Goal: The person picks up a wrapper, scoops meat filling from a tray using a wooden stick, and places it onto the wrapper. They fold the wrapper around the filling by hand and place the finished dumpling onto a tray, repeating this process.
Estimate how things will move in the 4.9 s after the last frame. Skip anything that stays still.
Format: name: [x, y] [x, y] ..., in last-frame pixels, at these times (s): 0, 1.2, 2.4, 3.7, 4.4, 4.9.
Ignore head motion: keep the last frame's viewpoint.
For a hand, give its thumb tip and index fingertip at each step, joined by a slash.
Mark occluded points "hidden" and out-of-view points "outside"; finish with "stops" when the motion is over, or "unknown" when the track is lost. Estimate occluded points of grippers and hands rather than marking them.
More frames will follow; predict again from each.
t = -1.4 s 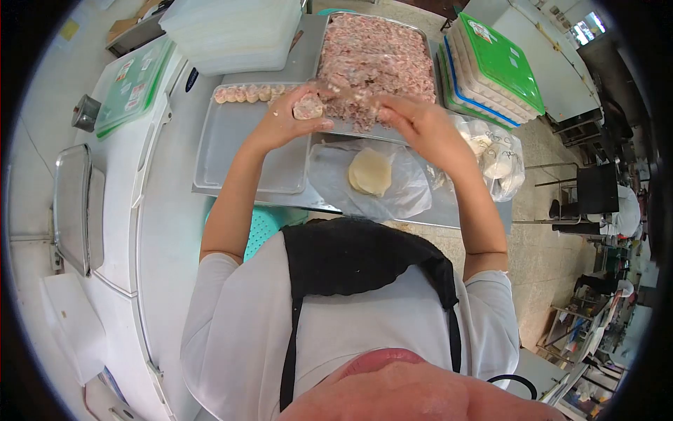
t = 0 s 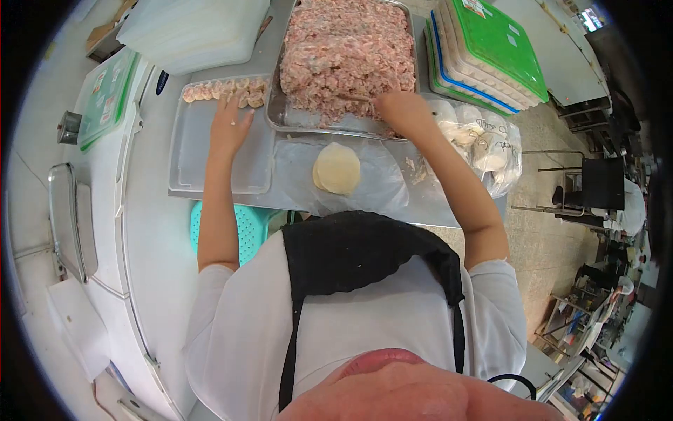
wooden stick: [355, 98] hidden [323, 88] [383, 92] [380, 108] [377, 94]
dumpling wrapper / meat dumpling: [338, 167] [342, 168] [313, 85] [354, 86] [355, 102] [318, 100]
left hand: [247, 111]/[241, 86] [338, 161]/[337, 153] [271, 65]/[305, 58] [373, 100]/[366, 85] [381, 121]/[378, 99] [336, 114]/[325, 80]
right hand: [382, 104]/[390, 106] [363, 110]/[372, 111] [345, 108]/[344, 103] [413, 101]/[405, 88] [416, 123]/[402, 112] [416, 120]/[409, 105]

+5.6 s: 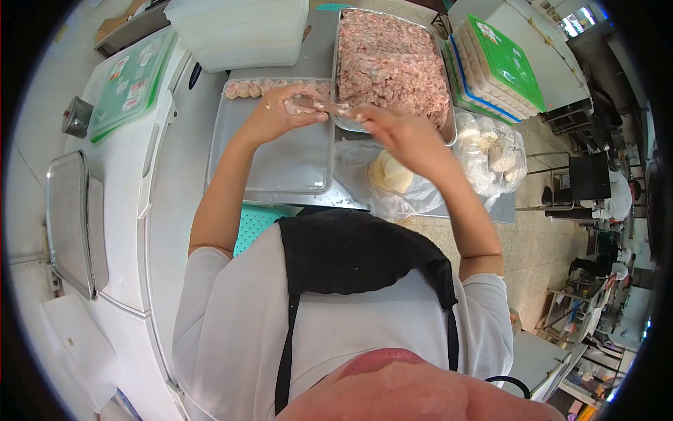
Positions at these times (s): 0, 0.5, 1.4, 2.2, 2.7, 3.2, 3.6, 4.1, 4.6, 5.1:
wooden stick: [331, 107] [404, 137] hidden hidden [441, 137] [418, 134] [433, 136] [430, 130] [455, 118] [465, 127]
dumpling wrapper / meat dumpling: [299, 104] [249, 110] [270, 100] stops
dumpling wrapper / meat dumpling: hidden hidden [411, 166] [419, 163] [413, 161] [398, 162] [406, 158] [413, 151] [426, 125] [422, 115]
left hand: [325, 118]/[316, 100] [255, 115]/[248, 96] [393, 148]/[395, 133] [415, 165]/[413, 156] [412, 170]/[414, 157] [396, 167]/[391, 160] [405, 154]/[399, 150] [406, 141]/[402, 139] [426, 111]/[422, 105] [413, 95]/[422, 97]
right hand: [370, 124]/[364, 108] [415, 156]/[414, 150] [461, 117]/[462, 119] [470, 128]/[469, 128] [454, 138]/[459, 140] [434, 132]/[442, 136] [446, 138]/[452, 141] [444, 130]/[440, 134] [468, 126]/[457, 129] [473, 136]/[460, 139]

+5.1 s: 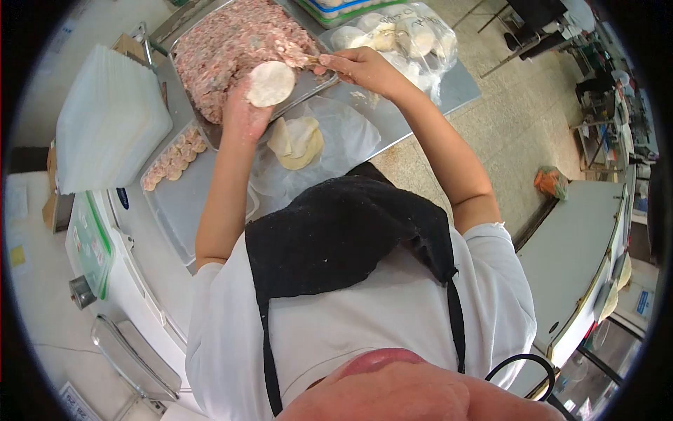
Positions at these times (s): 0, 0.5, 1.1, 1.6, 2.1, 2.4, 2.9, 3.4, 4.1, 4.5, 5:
wooden stick: [308, 58] [269, 60] [252, 64] [246, 65] [261, 61] [275, 44] [262, 38] [246, 58] [283, 62] [278, 57] [301, 59]
dumpling wrapper / meat dumpling: [270, 83] [252, 61] [224, 69] [216, 74] [227, 74] [229, 64] [221, 70] [223, 80] [160, 188] [164, 182] [165, 181]
left hand: [247, 75]/[263, 65] [205, 60]/[242, 42] [188, 65]/[210, 54] [248, 74]/[240, 53] [244, 76]/[228, 65] [250, 63]/[235, 39] [241, 70]/[228, 62] [246, 76]/[236, 66] [168, 187]/[152, 183] [169, 182]/[141, 178] [167, 181]/[147, 166]
right hand: [322, 60]/[319, 72] [290, 70]/[286, 61] [280, 63]/[275, 53] [283, 62]/[273, 59] [286, 61]/[277, 56] [304, 41]/[291, 36] [296, 32]/[288, 26] [284, 48]/[277, 41] [295, 69]/[293, 66] [295, 64]/[292, 62] [313, 54]/[312, 48]

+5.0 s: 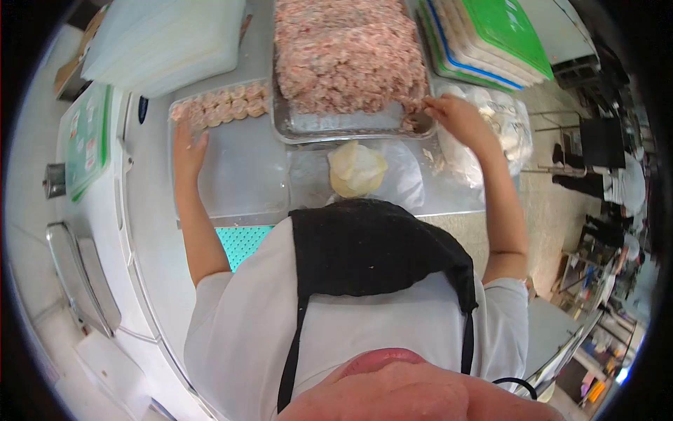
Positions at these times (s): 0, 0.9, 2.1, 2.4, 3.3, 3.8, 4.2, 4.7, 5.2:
wooden stick: [414, 102] [423, 122] [377, 132] [377, 130] [378, 124] [318, 132] [344, 93] [377, 95] [373, 82]
dumpling wrapper / meat dumpling: [357, 165] [359, 171] [283, 131] [252, 125] [248, 120] [238, 136] [310, 102] [338, 87] [329, 82]
left hand: [204, 128]/[191, 102] [345, 160]/[341, 155] [262, 121]/[275, 109] [238, 115]/[245, 99] [235, 112]/[236, 102] [226, 127]/[226, 117] [269, 83]/[296, 63] [283, 55]/[327, 49] [343, 71]/[329, 32]
right hand: [429, 108]/[429, 99] [438, 121]/[442, 121] [399, 133]/[406, 133] [392, 108]/[397, 108] [408, 120]/[416, 118] [338, 129]/[344, 128] [362, 106]/[353, 114] [412, 112]/[409, 95] [408, 106]/[397, 99]

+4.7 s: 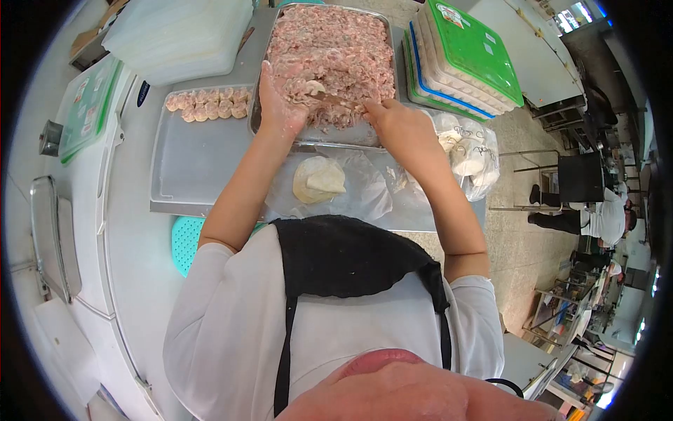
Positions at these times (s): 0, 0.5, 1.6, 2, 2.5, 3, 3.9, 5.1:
wooden stick: [339, 101] [334, 88] [330, 108] [343, 108] [354, 106] [358, 102] hidden [317, 132]
dumpling wrapper / meat dumpling: [305, 91] [295, 81] [309, 97] [306, 101] [210, 113] [178, 121] [178, 115] [178, 115]
dumpling wrapper / meat dumpling: hidden hidden hidden hidden [323, 179] [323, 179] [323, 179] [240, 136]
left hand: [266, 60]/[304, 61] [310, 76]/[303, 44] [326, 113]/[324, 80] [320, 124]/[308, 83] [229, 118]/[224, 98] [181, 117]/[162, 101] [265, 140]/[271, 127] [213, 134]/[224, 125]
right hand: [367, 117]/[367, 103] [360, 108]/[355, 105] [363, 127]/[358, 114] [376, 124]/[375, 111] [365, 119]/[358, 117] [368, 118]/[359, 115] [333, 115]/[327, 107] [337, 129]/[333, 131]

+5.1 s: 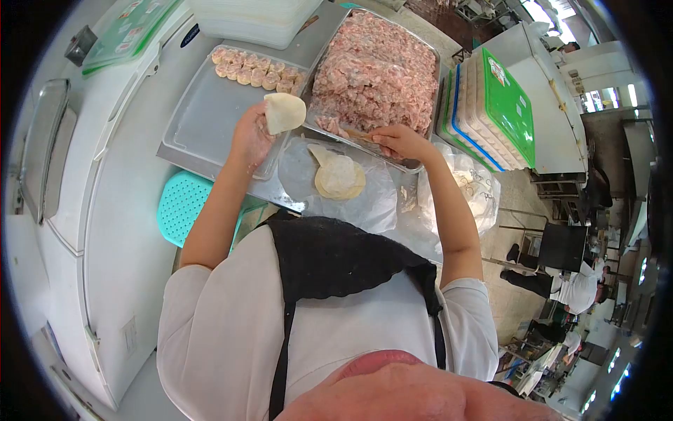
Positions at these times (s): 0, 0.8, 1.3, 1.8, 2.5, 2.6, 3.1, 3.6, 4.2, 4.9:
wooden stick: [356, 134] [373, 95] [375, 94] [411, 127] [389, 123] [399, 110] [421, 117] [401, 119] [375, 118] [398, 118]
dumpling wrapper / meat dumpling: [284, 112] [359, 76] [340, 77] [372, 93] [378, 109] [367, 96] [373, 94] [377, 101] [357, 102] [205, 71]
left hand: [265, 98]/[277, 94] [327, 45]/[360, 52] [319, 45]/[351, 59] [382, 101]/[399, 55] [385, 124]/[389, 102] [378, 116]/[374, 96] [382, 112]/[386, 84] [382, 125]/[378, 100] [366, 122]/[362, 96] [212, 69]/[199, 52]
right hand: [377, 138]/[370, 138] [386, 112]/[382, 101] [399, 116]/[403, 110] [435, 138]/[424, 136] [418, 145]/[415, 135] [428, 134]/[430, 124] [442, 142]/[437, 135] [434, 146]/[435, 135] [409, 147]/[409, 134] [403, 137]/[397, 132]

